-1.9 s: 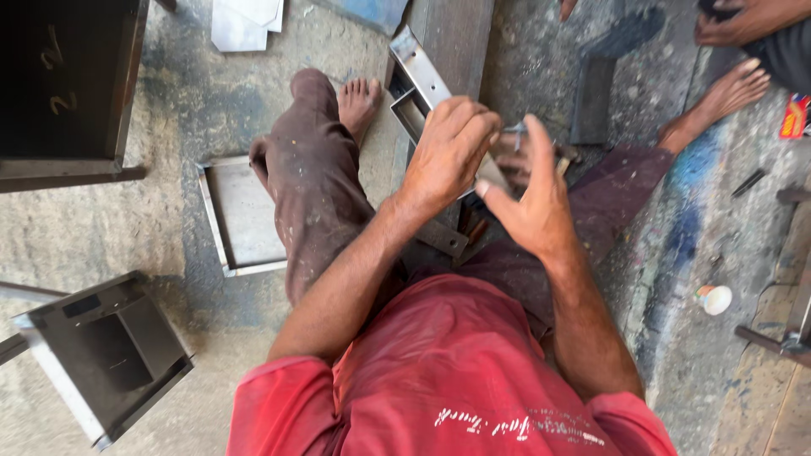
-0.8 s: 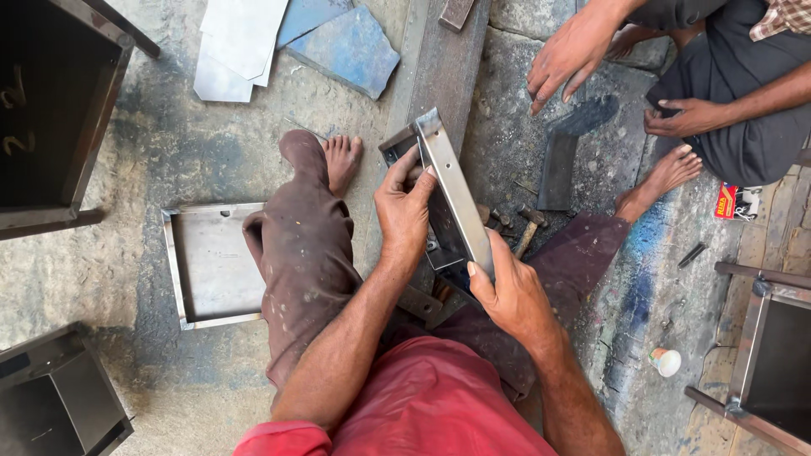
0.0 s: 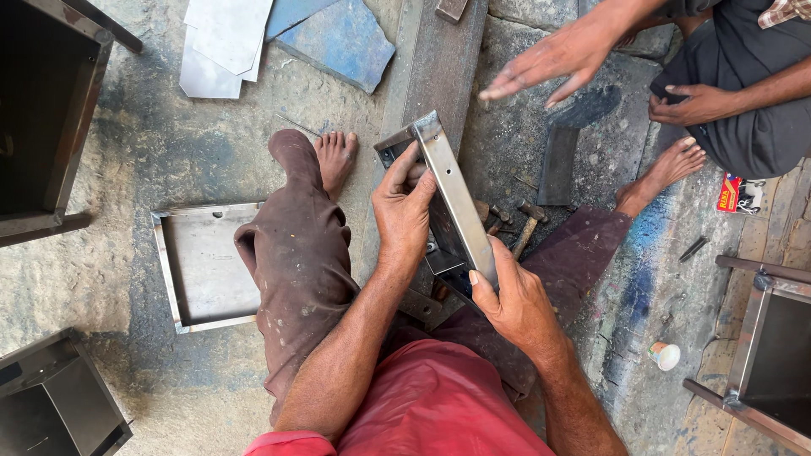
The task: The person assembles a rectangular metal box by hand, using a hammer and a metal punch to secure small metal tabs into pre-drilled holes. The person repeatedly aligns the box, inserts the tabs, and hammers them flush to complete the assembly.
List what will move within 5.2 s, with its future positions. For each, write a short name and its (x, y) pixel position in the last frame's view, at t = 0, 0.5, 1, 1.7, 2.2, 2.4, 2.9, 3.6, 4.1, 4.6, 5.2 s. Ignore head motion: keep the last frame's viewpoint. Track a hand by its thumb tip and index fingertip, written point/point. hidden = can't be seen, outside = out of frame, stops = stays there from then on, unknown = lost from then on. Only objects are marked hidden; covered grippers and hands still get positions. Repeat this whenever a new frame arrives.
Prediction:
rectangular sheet-metal box: (444, 203) (444, 204) (445, 206) (447, 205) (466, 215) (436, 243) (409, 266) (471, 182) (500, 223) (485, 282) (495, 299)
left hand: (435, 172)/(420, 143) (436, 174)/(419, 144) (415, 167)/(426, 146) (422, 159)/(431, 143) (445, 172)/(451, 152) (412, 201)/(409, 179) (283, 255)/(293, 205) (618, 168)/(607, 126) (447, 163)/(404, 89) (465, 298)/(439, 210) (465, 315)/(437, 218)
right hand: (475, 274)/(491, 234) (475, 276)/(490, 236) (475, 277)/(489, 239) (473, 277)/(490, 239) (483, 281)/(515, 234) (459, 324)/(492, 274) (426, 385)/(443, 331) (538, 271)/(539, 227) (546, 307)/(552, 266) (551, 348)/(548, 301) (576, 358)/(568, 310)

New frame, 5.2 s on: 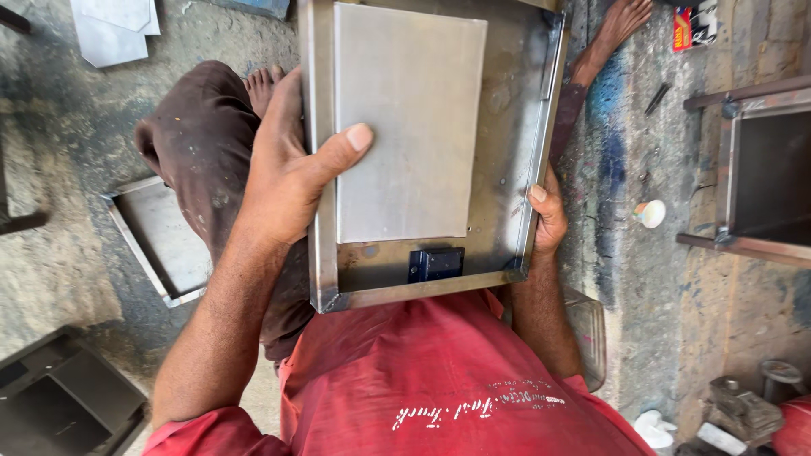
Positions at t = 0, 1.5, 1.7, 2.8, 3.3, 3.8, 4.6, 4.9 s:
rectangular sheet-metal box: (428, 146) (330, 82) (323, 71) hidden hidden (234, 173) (227, 148) (225, 141)
ball-peen hammer with reddish handle: (447, 137) (447, 137) (455, 154) (432, 93) (408, 111) (392, 68) (364, 110) (408, 115)
left hand: (368, 137)/(324, 63) (311, 110)/(198, 27) (310, 83)/(195, 16) unknown
right hand: (538, 190)/(522, 149) (454, 155)/(456, 157) (418, 169)/(431, 178) (434, 98)/(438, 61) (412, 90)/(405, 60) (404, 96)/(403, 52) (390, 122)/(381, 80) (402, 125)/(412, 84)

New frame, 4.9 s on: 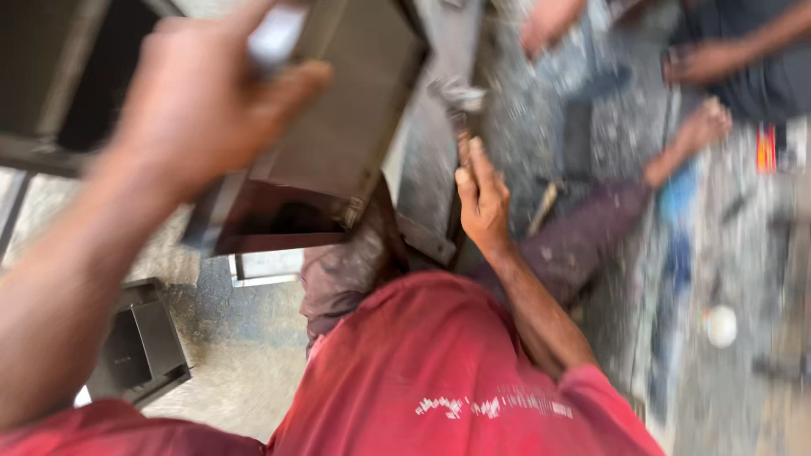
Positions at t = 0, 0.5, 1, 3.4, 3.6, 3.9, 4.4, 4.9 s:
rectangular sheet-metal box: (323, 127) (280, 116) (351, 116) (482, 188) (470, 163) (454, 139) (437, 136) (438, 155)
ball-peen hammer with reddish handle: (464, 137) (521, 205) stops
left hand: (303, 85)/(283, 31) (218, 65)/outside (290, 35)/outside unknown
right hand: (462, 166)/(478, 132) (467, 183)/(482, 166) (448, 187)/(426, 152) (478, 201)/(504, 196) (472, 184)/(496, 176) (458, 177)/(479, 166) (442, 180)/(460, 158) (468, 185)/(483, 164)

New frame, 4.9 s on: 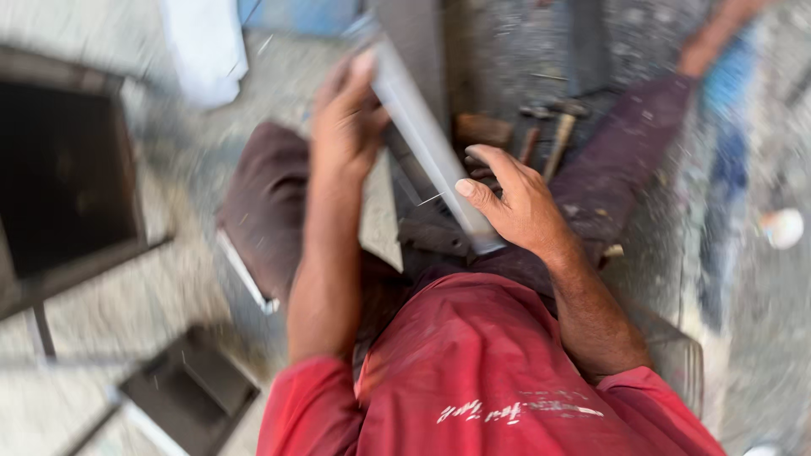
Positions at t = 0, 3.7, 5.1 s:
rectangular sheet-metal box: (418, 139) (336, 140) (437, 143)
left hand: (361, 66)/(353, 53) (267, 60)/(280, 35) (405, 62)/(416, 45)
right hand: (463, 181)/(475, 145) (784, 268)/(789, 272) (506, 66)/(517, 54)

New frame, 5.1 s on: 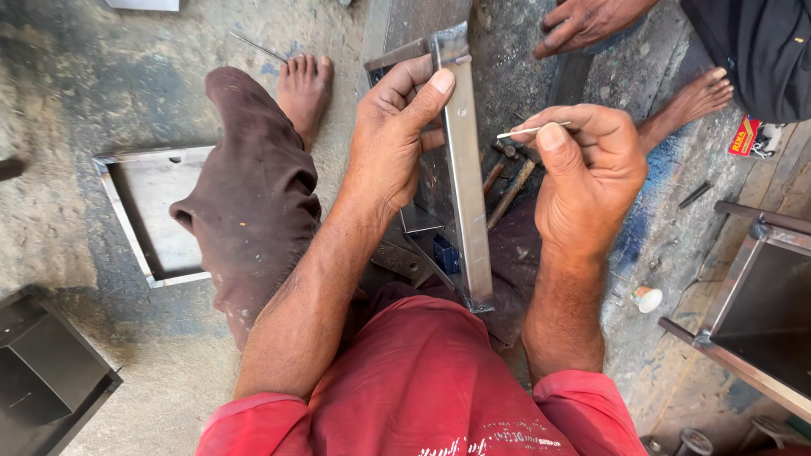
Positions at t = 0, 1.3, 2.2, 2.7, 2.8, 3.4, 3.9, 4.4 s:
thin white-tipped stick: (532, 129) (484, 120) (478, 117) stops
right hand: (551, 130)/(562, 122) (495, 123)/(508, 121) (490, 122)/(502, 117) (487, 121)/(499, 116) (491, 122)/(503, 114) (499, 122)/(512, 120) (488, 121)/(501, 121) (490, 118)/(502, 113)

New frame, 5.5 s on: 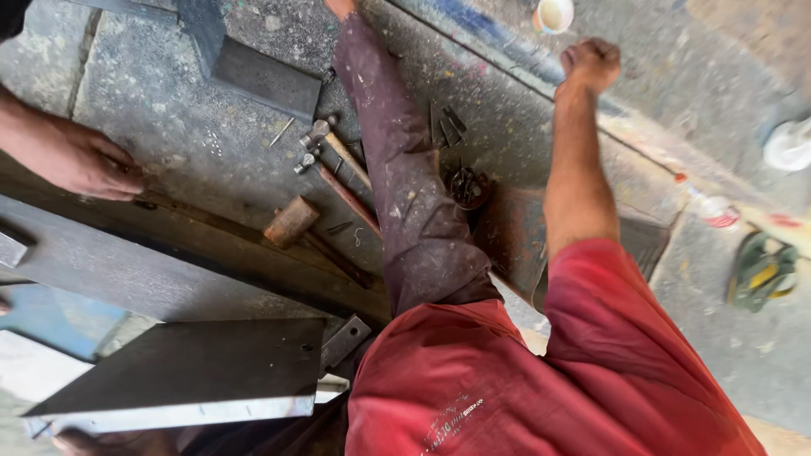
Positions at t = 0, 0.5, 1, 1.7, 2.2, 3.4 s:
rectangular sheet-metal box: (190, 377) (177, 391) (180, 389) (191, 347) (184, 349) (195, 317)
left hand: (63, 423)/(64, 381) (42, 427)/(47, 390) (48, 441)/(52, 402) (87, 365)/(92, 338) (56, 356)/(90, 334) (112, 357)/(126, 339)

